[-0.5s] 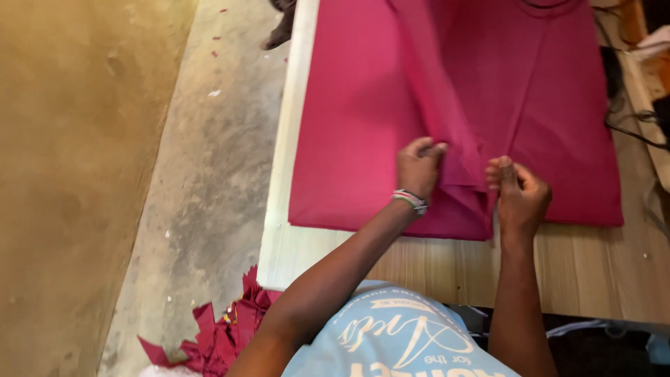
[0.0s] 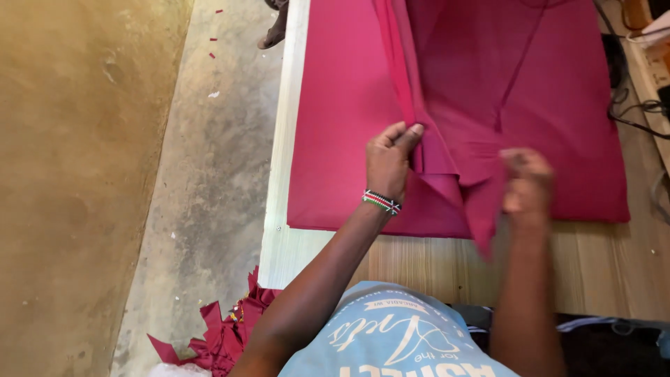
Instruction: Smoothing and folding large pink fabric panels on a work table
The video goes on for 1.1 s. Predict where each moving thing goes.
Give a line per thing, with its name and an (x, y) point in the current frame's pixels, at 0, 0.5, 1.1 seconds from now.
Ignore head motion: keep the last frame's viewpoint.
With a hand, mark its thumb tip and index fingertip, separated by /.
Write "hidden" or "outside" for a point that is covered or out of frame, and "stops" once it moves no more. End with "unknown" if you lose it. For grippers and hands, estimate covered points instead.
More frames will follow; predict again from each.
large pink fabric panel: (414, 84) (364, 101) (395, 111)
dark pink fabric piece with pointed corners: (476, 126) (531, 134) (531, 134)
left hand: (421, 129)/(420, 129) (385, 153)/(358, 170) (302, 190)/(302, 194)
right hand: (503, 174)/(513, 153) (439, 159)/(426, 159) (493, 168)/(495, 187)

